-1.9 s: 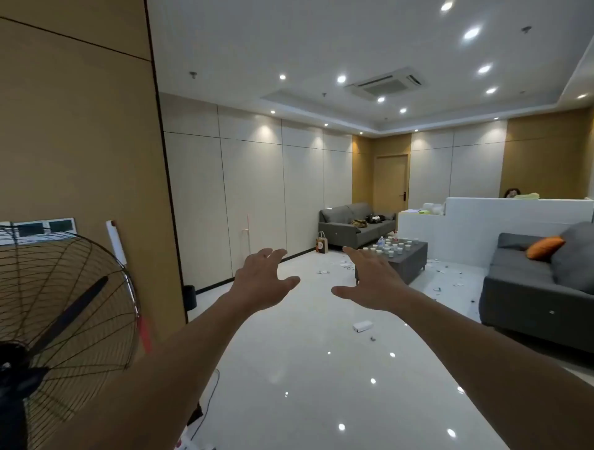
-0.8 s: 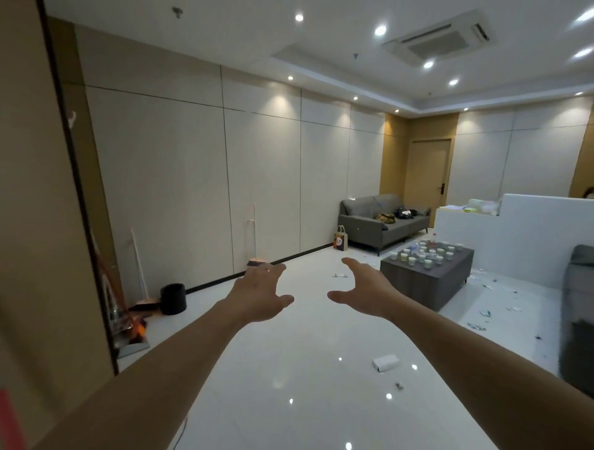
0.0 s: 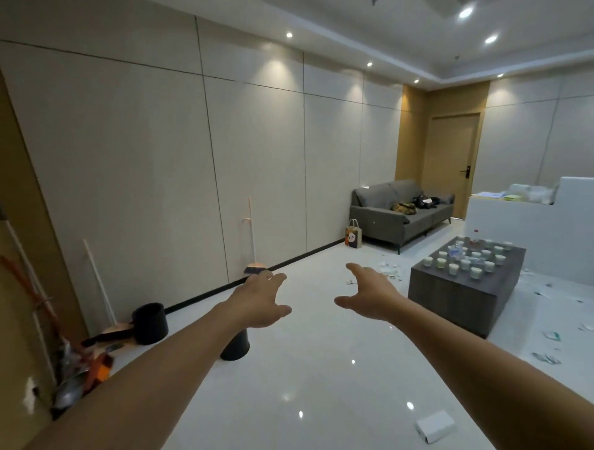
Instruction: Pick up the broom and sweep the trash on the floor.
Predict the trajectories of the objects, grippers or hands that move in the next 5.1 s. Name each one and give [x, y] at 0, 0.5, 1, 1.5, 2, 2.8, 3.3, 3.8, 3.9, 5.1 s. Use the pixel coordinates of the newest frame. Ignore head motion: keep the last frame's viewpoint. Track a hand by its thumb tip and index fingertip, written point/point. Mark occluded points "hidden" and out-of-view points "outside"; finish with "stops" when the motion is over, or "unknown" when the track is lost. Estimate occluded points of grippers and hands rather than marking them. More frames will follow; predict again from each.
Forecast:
peach broom with white shaft: [252, 238] [252, 238] [252, 238] [252, 238] [252, 238] [252, 238] [252, 238] [251, 239] [251, 240] [279, 246]
left hand: [290, 306]/[284, 271] [296, 237]/[289, 223] [289, 217]/[286, 211] [278, 211]/[271, 208] [267, 205]/[261, 202] [250, 206]/[246, 205] [248, 213]/[246, 212] [250, 222]/[249, 224] [249, 223]/[248, 223] [272, 217]/[274, 218]
right hand: [332, 298]/[347, 262] [318, 237]/[324, 221] [307, 213]/[313, 203] [295, 210]/[298, 204] [279, 206]/[281, 203] [259, 208]/[261, 208] [255, 215]/[255, 216] [251, 223]/[252, 221] [251, 224]/[251, 221] [273, 228]/[274, 229]

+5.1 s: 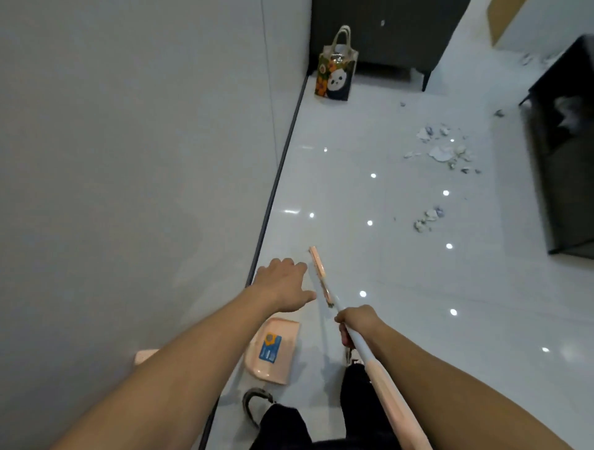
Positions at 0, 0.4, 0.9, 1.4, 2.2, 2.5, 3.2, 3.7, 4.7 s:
peach broom with white shaft: [345, 322] [412, 270] [442, 221] [443, 200] [488, 188] [518, 237] [524, 215] [559, 283] outside
crumpled purple paper ball: [439, 212] [439, 212] [439, 212] [439, 212] [439, 212] [543, 209] outside outside outside
crumpled white paper ball: [431, 215] [431, 215] [431, 215] [431, 215] [431, 215] [541, 219] outside outside outside
small crumpled white paper ball: [419, 226] [419, 226] [419, 226] [419, 226] [478, 251] [501, 272] [564, 331] stops
left hand: [316, 291]/[303, 266] [436, 238]/[418, 219] [466, 195]/[452, 182] [449, 141]/[441, 137] [534, 152]/[528, 149] [557, 170]/[549, 171] [584, 169]/[578, 170] outside outside
right hand: [338, 324]/[340, 324] [437, 279]/[440, 281] [475, 213]/[472, 220] [475, 177]/[472, 179] [537, 171]/[533, 171] [578, 223]/[573, 224] [578, 194]/[573, 193] outside outside

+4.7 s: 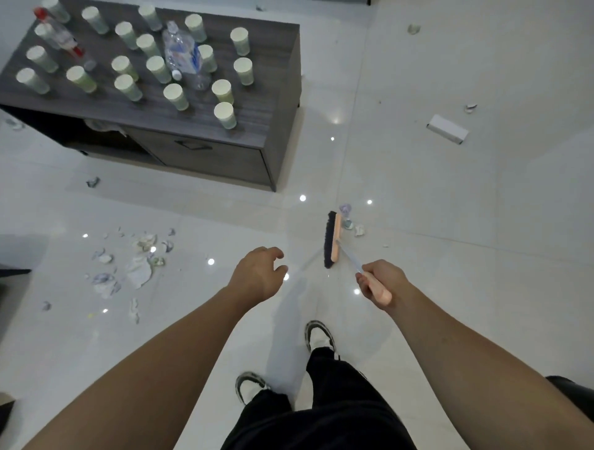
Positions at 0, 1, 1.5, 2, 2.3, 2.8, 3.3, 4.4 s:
peach broom with white shaft: [355, 263] [413, 297] [406, 276] [216, 311] [95, 370] outside outside outside
crumpled white paper ball: [347, 225] [376, 227] stops
pile of crumpled paper scraps: [135, 260] [135, 260] [135, 260] [135, 260] [135, 260] [135, 260] [135, 260] [114, 256]
left hand: [283, 262]/[280, 252] [346, 272]/[338, 259] [344, 263]/[333, 249] [141, 328]/[135, 314] [13, 421]/[11, 412] outside outside outside
right hand: [364, 271]/[361, 270] [432, 310]/[431, 315] [407, 290]/[411, 293] [222, 322]/[231, 320] [109, 377]/[119, 372] outside outside outside

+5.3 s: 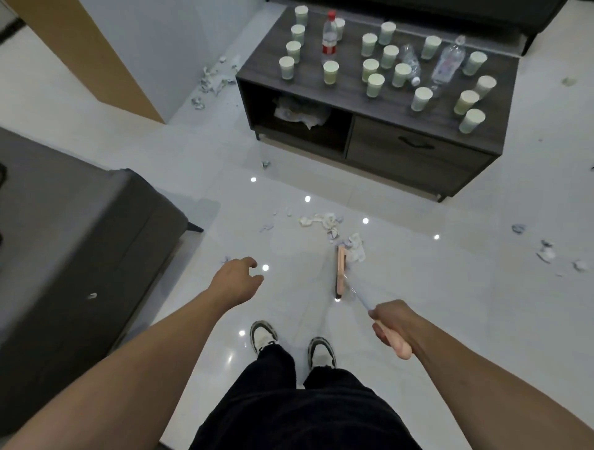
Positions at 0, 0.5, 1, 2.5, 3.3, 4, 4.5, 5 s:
peach broom with white shaft: [362, 302] [223, 281] [222, 247] [353, 174] [230, 103] [327, 143] [384, 174] [455, 185]
pile of crumpled paper scraps: [330, 228] [325, 225] [325, 225] [380, 218] [380, 239] [380, 239] [380, 239] [461, 242]
large white tissue piece: [355, 249] [351, 246] [351, 246] [373, 244] [382, 275] stops
crumpled gray paper scrap: [265, 164] [265, 164] [265, 164] [265, 164] [232, 79] hidden hidden hidden
left hand: [260, 273]/[253, 261] [203, 268]/[203, 255] [163, 240]/[165, 233] [314, 137]/[315, 134] [199, 106]/[200, 108] [299, 115]/[302, 116] [363, 141]/[364, 140] [414, 140]/[415, 140]
right hand: [372, 316]/[374, 320] [238, 288]/[239, 295] [233, 259]/[235, 265] [349, 191]/[348, 189] [231, 110]/[231, 115] [318, 150]/[322, 150] [384, 183]/[381, 193] [441, 195]/[440, 197]

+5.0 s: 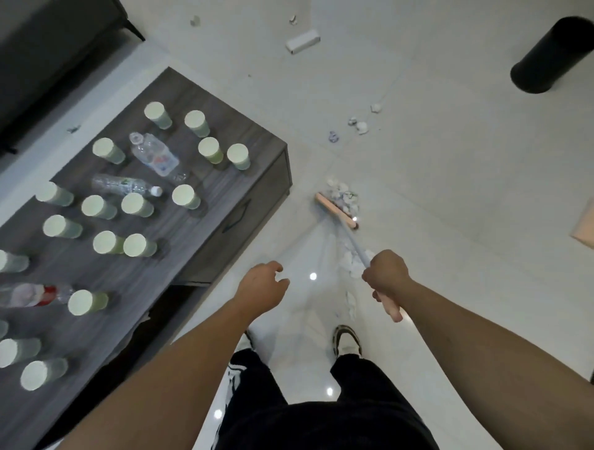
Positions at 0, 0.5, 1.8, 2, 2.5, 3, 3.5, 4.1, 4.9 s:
peach broom with white shaft: [360, 253] [346, 305] [372, 229] [352, 184] [334, 78] [388, 58] [412, 56] [442, 35] outside
crumpled white paper ball: [362, 127] [362, 127] [362, 127] [362, 127] [362, 127] [348, 15] [367, 12] [367, 12] hidden
pile of crumpled paper scraps: [342, 197] [357, 176] [357, 176] [357, 176] [352, 143] [344, 99] [344, 99] [344, 99] [330, 29]
left hand: [286, 277]/[278, 266] [280, 249]/[284, 236] [333, 184]/[337, 178] [329, 145]/[338, 141] [312, 69]/[320, 67] [327, 51]/[333, 51] [355, 48]/[358, 47] [367, 25]/[369, 24] outside
right hand: [371, 276]/[373, 278] [330, 331]/[331, 329] [349, 227]/[351, 221] [332, 185]/[332, 179] [320, 85]/[320, 83] [370, 73]/[371, 67] [403, 68]/[405, 66] [429, 46]/[425, 47] outside

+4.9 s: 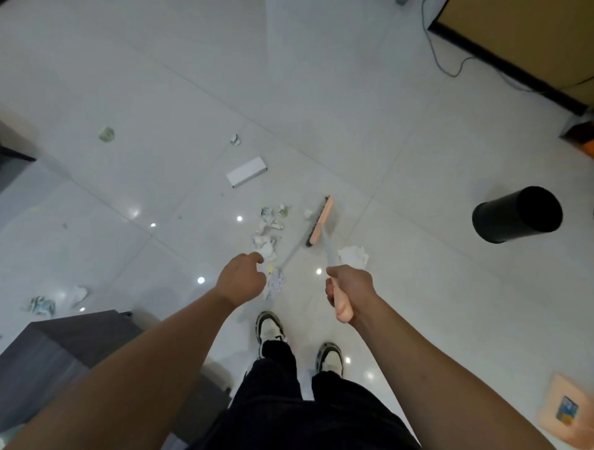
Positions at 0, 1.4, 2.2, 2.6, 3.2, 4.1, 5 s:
peach broom with white shaft: [331, 255] [344, 439] [343, 342] [331, 332] [311, 238] [250, 250] [104, 177]
pile of crumpled paper scraps: [269, 243] [324, 351] [311, 307] [300, 268] [273, 213] [251, 182] [251, 182]
left hand: [256, 272]/[259, 257] outside [320, 439]/[297, 420] [304, 371]/[286, 355] [271, 306]/[257, 291] [157, 291]/[155, 277] [54, 225]/[52, 218]
right hand: [328, 275]/[330, 276] [364, 444]/[361, 444] [362, 346]/[363, 344] [354, 334]/[357, 331] [333, 246]/[333, 248] [270, 258]/[274, 260] [134, 185]/[132, 177]

